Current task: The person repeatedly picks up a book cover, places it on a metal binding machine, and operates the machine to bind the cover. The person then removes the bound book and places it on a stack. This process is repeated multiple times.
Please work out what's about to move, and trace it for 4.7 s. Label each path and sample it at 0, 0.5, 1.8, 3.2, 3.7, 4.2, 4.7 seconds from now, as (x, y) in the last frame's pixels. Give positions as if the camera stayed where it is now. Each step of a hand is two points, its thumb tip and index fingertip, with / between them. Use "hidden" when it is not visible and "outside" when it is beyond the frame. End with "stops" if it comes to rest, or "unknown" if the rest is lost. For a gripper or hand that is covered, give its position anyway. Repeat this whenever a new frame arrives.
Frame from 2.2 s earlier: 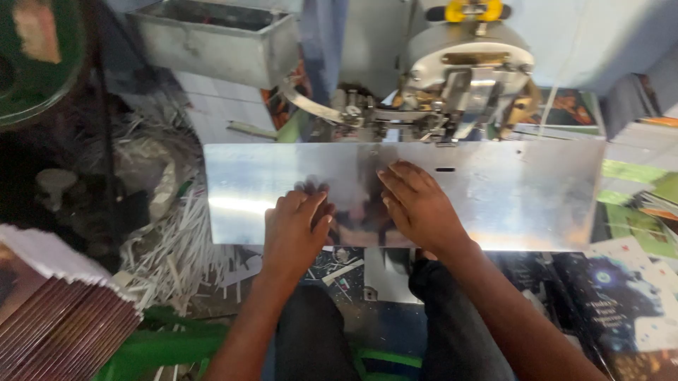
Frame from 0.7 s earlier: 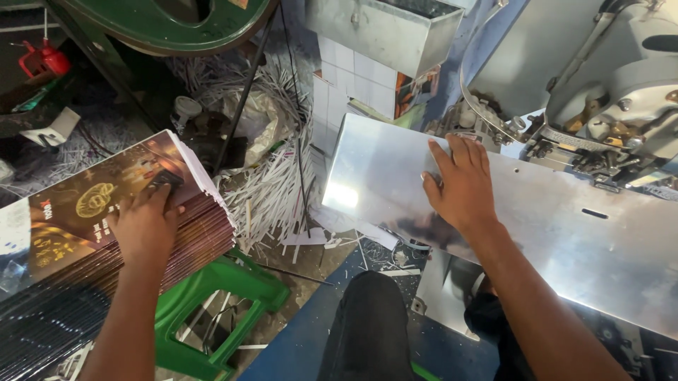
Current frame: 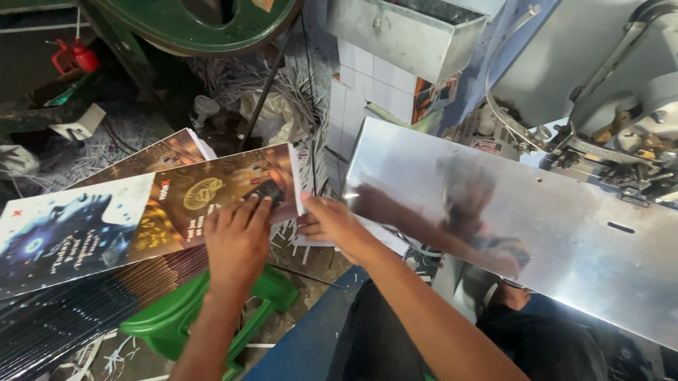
glossy blue and brown covered book: (143, 217) (155, 219) (190, 205) (244, 197) (251, 191) (249, 188) (250, 161)
left hand: (266, 220)/(266, 199) (276, 217)/(270, 189) (233, 158)/(226, 144) (104, 215)/(110, 236) (73, 241)/(71, 217) (79, 224)/(76, 221) (57, 172)/(53, 170)
right hand: (308, 198)/(298, 210) (299, 203)/(294, 191) (333, 213)/(327, 218) (401, 211)/(390, 215) (404, 204)/(395, 211) (411, 224)/(409, 205) (420, 224)/(414, 214)

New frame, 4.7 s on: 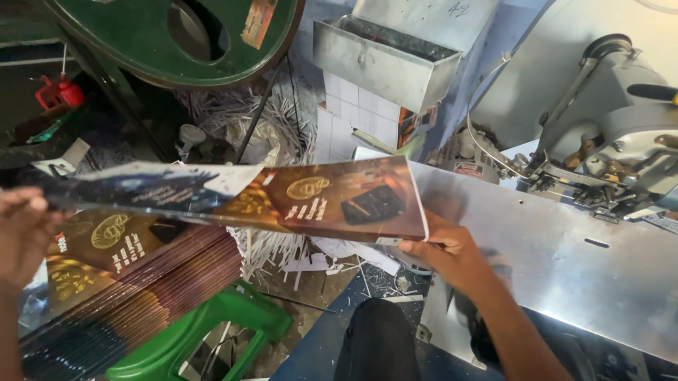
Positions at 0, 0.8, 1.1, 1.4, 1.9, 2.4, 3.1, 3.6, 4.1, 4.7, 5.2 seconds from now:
glossy blue and brown covered book: (242, 196) (326, 184) (355, 197) (370, 201) (410, 211) (435, 220) (443, 225) (452, 227) (499, 242) (509, 246) (548, 262)
left hand: (41, 208)/(37, 206) (209, 97)/(213, 95) (252, 113)/(254, 111) (267, 118)/(269, 117) (303, 124)/(306, 124) (326, 130)/(327, 129) (331, 133)/(333, 131) (342, 138)/(337, 133) (379, 154)/(376, 142) (388, 158)/(384, 145) (422, 167)/(417, 154)
right hand: (408, 249)/(401, 240) (485, 202)/(473, 196) (504, 203)/(519, 227) (525, 207)/(540, 234) (579, 227)/(589, 255) (616, 247)/(645, 264) (628, 257)/(653, 224) (636, 261)/(660, 227) outside outside outside

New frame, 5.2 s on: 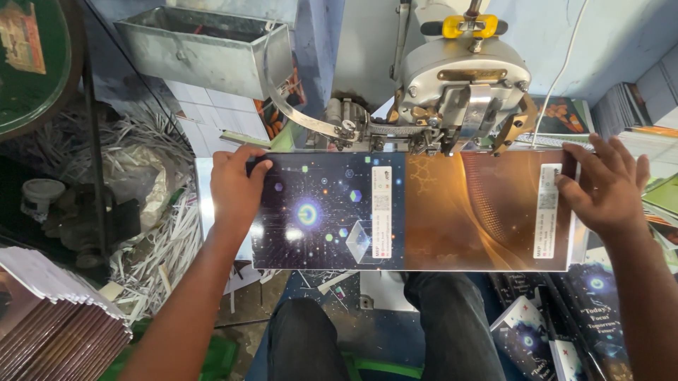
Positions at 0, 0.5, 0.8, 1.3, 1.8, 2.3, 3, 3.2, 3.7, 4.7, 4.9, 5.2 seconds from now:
glossy blue and brown covered book: (406, 212) (421, 211) (429, 212) (463, 210) (471, 208) (480, 214) (523, 212) (524, 212) (541, 212) (589, 214) stops
left hand: (268, 164)/(258, 152) (282, 164)/(272, 152) (289, 167)/(273, 161) (316, 183)/(309, 162) (323, 184)/(316, 161) (330, 184)/(324, 161) (374, 186)/(371, 162) (375, 185)/(372, 163) (387, 185)/(386, 162) (427, 187)/(427, 164) (427, 187)/(425, 164) (433, 189)/(432, 163)
right hand: (559, 183)/(569, 152) (579, 184)/(592, 153) (558, 168)/(571, 154) (467, 173)/(481, 144) (476, 171)/(489, 142) (473, 173)/(490, 141) (479, 175)/(488, 145) (481, 174)/(489, 144) (467, 176)/(476, 145) (483, 182)/(489, 149) (490, 188)/(500, 160) (567, 201)/(546, 145)

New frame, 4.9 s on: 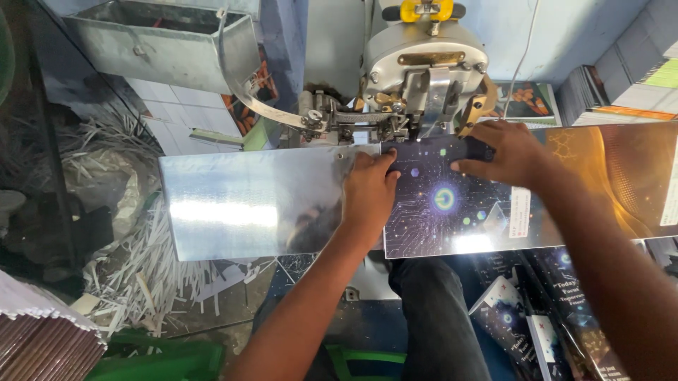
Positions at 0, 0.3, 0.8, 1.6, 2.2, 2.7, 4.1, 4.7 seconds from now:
glossy blue and brown covered book: (547, 189) (552, 190) (568, 193) (653, 271) outside outside (656, 335) (656, 335)
left hand: (398, 174)/(395, 150) (403, 175)/(401, 150) (414, 181)/(404, 150) (414, 182)/(407, 152) (407, 187)/(422, 163) (410, 189)/(424, 163) (381, 197)/(386, 187) (298, 208)/(295, 203)
right hand: (460, 172)/(470, 144) (534, 180)/(514, 127) (561, 173)/(543, 129) outside outside (661, 340)/(652, 309) (506, 196)/(509, 158) (358, 197)/(340, 170)

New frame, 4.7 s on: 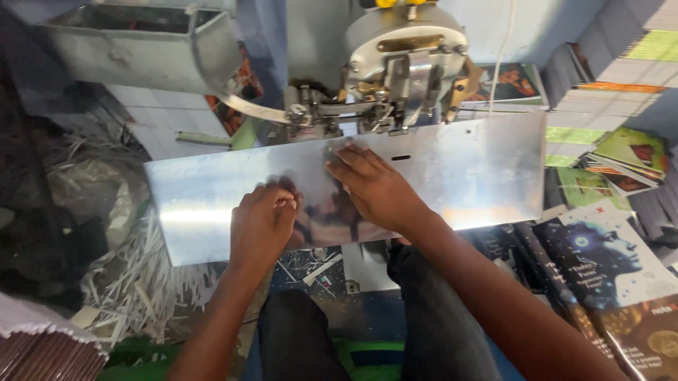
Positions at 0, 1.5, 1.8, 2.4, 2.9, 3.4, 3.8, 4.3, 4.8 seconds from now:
glossy blue and brown covered book: hidden outside outside outside outside outside outside outside (47, 320)
left hand: (291, 204)/(288, 199) (20, 353)/outside (9, 358)/outside (73, 354)/(58, 324) (122, 345)/(111, 320) (64, 283)/(51, 270) (40, 286)/(24, 283) (20, 278)/(0, 269) (5, 302)/outside
right hand: (350, 189)/(330, 163) (235, 192)/(228, 155) (237, 191)/(229, 155) (128, 285)/(137, 240) (139, 290)/(141, 270) (146, 288)/(152, 257) (128, 300)/(128, 275) (134, 291)/(131, 284) (248, 223)/(246, 214)

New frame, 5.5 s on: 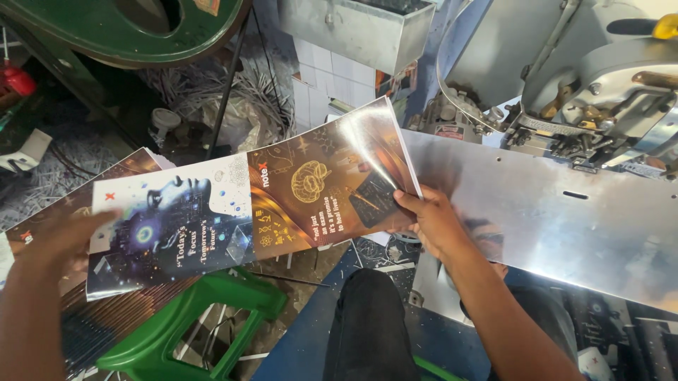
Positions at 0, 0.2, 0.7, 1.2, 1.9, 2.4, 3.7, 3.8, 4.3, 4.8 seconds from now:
glossy blue and brown covered book: (251, 206) (252, 205) (246, 191) (234, 186) (233, 151) (261, 126) (390, 181) (397, 184) (421, 187) (425, 190)
left hand: (115, 213)/(96, 219) (97, 254)/(94, 265) (67, 266)/(57, 244) (52, 243)/(36, 234) (19, 152)/(20, 146) (85, 41)/(71, 23) (273, 105)/(275, 94) (280, 106)/(282, 95) (300, 109)/(300, 99) (302, 110)/(304, 99)
right hand: (399, 194)/(390, 188) (399, 190)/(390, 185) (397, 181)/(388, 182) (412, 208)/(392, 174) (413, 193)/(402, 189) (445, 169)/(434, 165) (569, 185)/(572, 209) (575, 187)/(582, 216) (602, 194)/(641, 166) (611, 203)/(629, 170)

